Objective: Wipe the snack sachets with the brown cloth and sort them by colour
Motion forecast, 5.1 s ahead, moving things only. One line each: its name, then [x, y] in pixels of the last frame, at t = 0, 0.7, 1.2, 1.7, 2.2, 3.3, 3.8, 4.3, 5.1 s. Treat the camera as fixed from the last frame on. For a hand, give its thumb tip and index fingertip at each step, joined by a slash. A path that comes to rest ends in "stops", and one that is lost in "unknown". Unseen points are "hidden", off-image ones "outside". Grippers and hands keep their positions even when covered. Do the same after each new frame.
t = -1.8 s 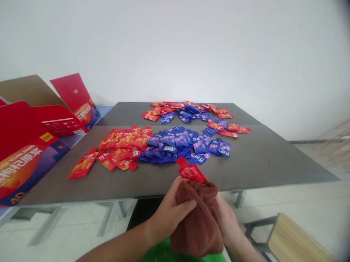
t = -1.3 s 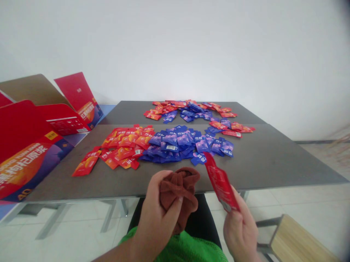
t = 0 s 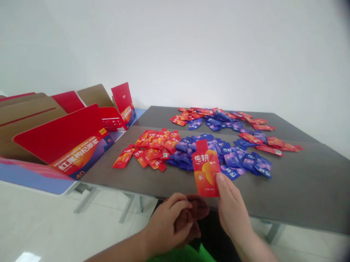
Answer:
brown cloth: [191, 217] [165, 215] [172, 211] [187, 199] [187, 199] [179, 226] [188, 221] [196, 229] [214, 212]
red snack sachet: [206, 171] [161, 138] hidden hidden hidden hidden hidden hidden hidden
red snack sachet: [270, 150] [270, 150] [270, 150] [264, 147] [277, 148] [196, 214] [201, 193] [200, 186] [131, 153]
left hand: [188, 223]/[194, 211] [162, 213]/[164, 200] [165, 209]/[167, 196] [183, 186]/[183, 177] [183, 186]/[183, 177] [190, 213]/[191, 191] [193, 197]/[195, 179] [191, 179]/[194, 168] [139, 156]/[134, 150]
right hand: [215, 175]/[204, 177] [157, 140]/[158, 140] [196, 146]/[197, 142] [267, 150]/[268, 149] [281, 154]/[277, 150] [203, 215]/[191, 206] [206, 199]/[198, 189] [191, 216]/[206, 188] [211, 213]/[217, 188]

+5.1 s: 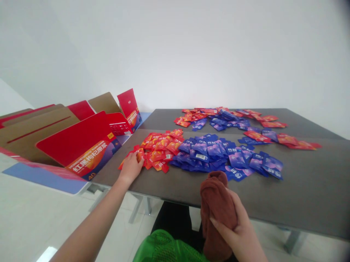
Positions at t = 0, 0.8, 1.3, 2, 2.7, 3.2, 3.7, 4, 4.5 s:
brown cloth: [217, 214] [222, 183] [217, 184] [211, 152] [204, 152] [209, 160] [208, 163] [217, 153] [217, 166]
red snack sachet: [258, 137] [258, 137] [255, 134] [226, 136] [231, 152] [236, 150] [233, 139] [238, 135] [245, 125]
left hand: [143, 158]/[140, 152] [229, 163]/[220, 143] [223, 167]/[217, 147] [207, 131]/[208, 128] [201, 132]/[192, 123] [213, 146]/[215, 132] [216, 146]/[215, 136] [219, 147]/[220, 132] [220, 159]/[223, 144]
right hand: [213, 215]/[220, 189] [245, 171]/[243, 155] [262, 141]/[258, 137] [227, 134]/[222, 137] [229, 156]/[220, 142] [235, 141]/[225, 146] [236, 139]/[228, 136] [237, 135]/[232, 135] [251, 120]/[244, 124]

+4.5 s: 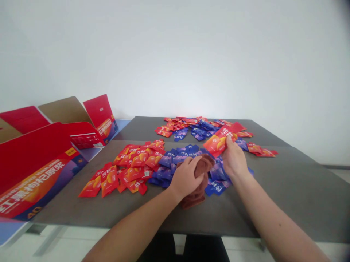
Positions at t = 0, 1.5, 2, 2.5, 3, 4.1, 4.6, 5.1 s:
brown cloth: [198, 182] [196, 180] [197, 180] [196, 178] [192, 189] [195, 173] [203, 180] [188, 208]
red snack sachet: [254, 148] hidden [252, 149] [228, 154] [187, 161] [183, 162] [160, 162] [162, 165]
left hand: [201, 174]/[203, 158] [198, 168]/[196, 154] [198, 169]/[196, 155] [198, 167]/[194, 153] [196, 170]/[193, 152] [184, 161]/[189, 162] [168, 157]/[170, 155] [169, 155]/[170, 156]
right hand: [226, 135]/[220, 137] [239, 148]/[242, 146] [246, 150]/[249, 149] unknown

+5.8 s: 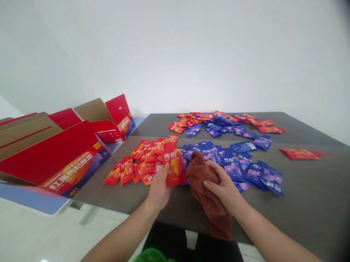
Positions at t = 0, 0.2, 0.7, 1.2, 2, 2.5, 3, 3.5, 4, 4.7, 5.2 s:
brown cloth: [209, 194] [209, 196] [209, 197] [207, 196] [221, 201] [219, 200] [217, 209] [219, 202] [211, 211] [215, 215] [217, 214]
red snack sachet: [174, 166] [134, 163] [124, 169] [128, 169] [128, 169] [128, 169] [128, 169] [128, 169] [128, 169] [128, 169] hidden
red snack sachet: [301, 154] [301, 154] [301, 154] [301, 154] [299, 151] [292, 135] [191, 157] [191, 156] [203, 159] [196, 165] [120, 169]
left hand: [169, 165]/[173, 162] [130, 161]/[135, 158] [132, 164]/[129, 158] [193, 196]/[181, 160] [214, 194]/[227, 174] [215, 189]/[220, 164] [190, 157]/[201, 153] [185, 153]/[195, 150] [198, 160]/[208, 161] [192, 161]/[197, 160] [136, 160]/[125, 154]
right hand: [203, 181]/[201, 165] [202, 182]/[201, 165] [201, 181]/[200, 164] [203, 175]/[201, 162] [288, 153]/[292, 153] [307, 148]/[300, 139] [203, 180]/[195, 168] [226, 178]/[222, 167] [210, 206]/[197, 202] [222, 201]/[215, 191] [218, 196]/[212, 182]

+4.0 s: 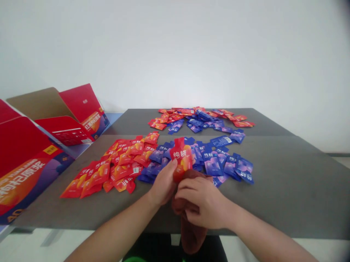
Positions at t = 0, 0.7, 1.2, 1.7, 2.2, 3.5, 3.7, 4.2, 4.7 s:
brown cloth: [191, 213] [196, 215] [197, 214] [197, 215] [199, 217] [204, 216] [199, 210] [186, 203] [197, 204]
red snack sachet: [182, 159] [175, 165] [84, 178] [95, 171] hidden [110, 173] stops
left hand: [178, 159]/[188, 158] [171, 160]/[177, 158] [107, 165]/[94, 159] [117, 167]/[105, 159] [101, 166]/[101, 160] [199, 219]/[191, 177] [191, 190]/[196, 167] [172, 175]/[166, 157] [189, 179]/[182, 159]
right hand: [190, 207]/[177, 205] [202, 199]/[195, 190] [198, 195]/[192, 181] [197, 196]/[191, 183] [198, 198]/[190, 185] [190, 187]/[187, 173] [202, 182]/[190, 173] [191, 167]/[189, 153] [205, 166]/[201, 158]

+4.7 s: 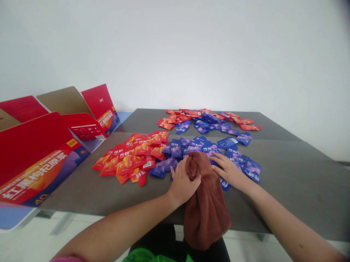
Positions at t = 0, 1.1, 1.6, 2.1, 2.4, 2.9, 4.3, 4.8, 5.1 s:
brown cloth: [205, 200] [197, 208] [201, 197] [195, 186] [192, 180] [193, 191] [194, 180] [204, 186] [202, 186]
pile of blue sachets: [211, 156] [224, 160] [231, 160] [237, 159] [233, 159] [228, 158] [237, 156] stops
blue snack sachet: hidden hidden hidden hidden hidden [245, 138] [247, 130] [230, 155] [245, 145]
left hand: [196, 176]/[190, 157] [186, 181]/[188, 176] [191, 170]/[191, 158] unknown
right hand: [212, 165]/[208, 158] [194, 159]/[190, 153] [215, 164]/[211, 154] [230, 184]/[225, 169] [236, 153]/[236, 142] [234, 138]/[234, 136] [248, 129]/[244, 133] [239, 154]/[226, 156] [250, 140]/[240, 145]

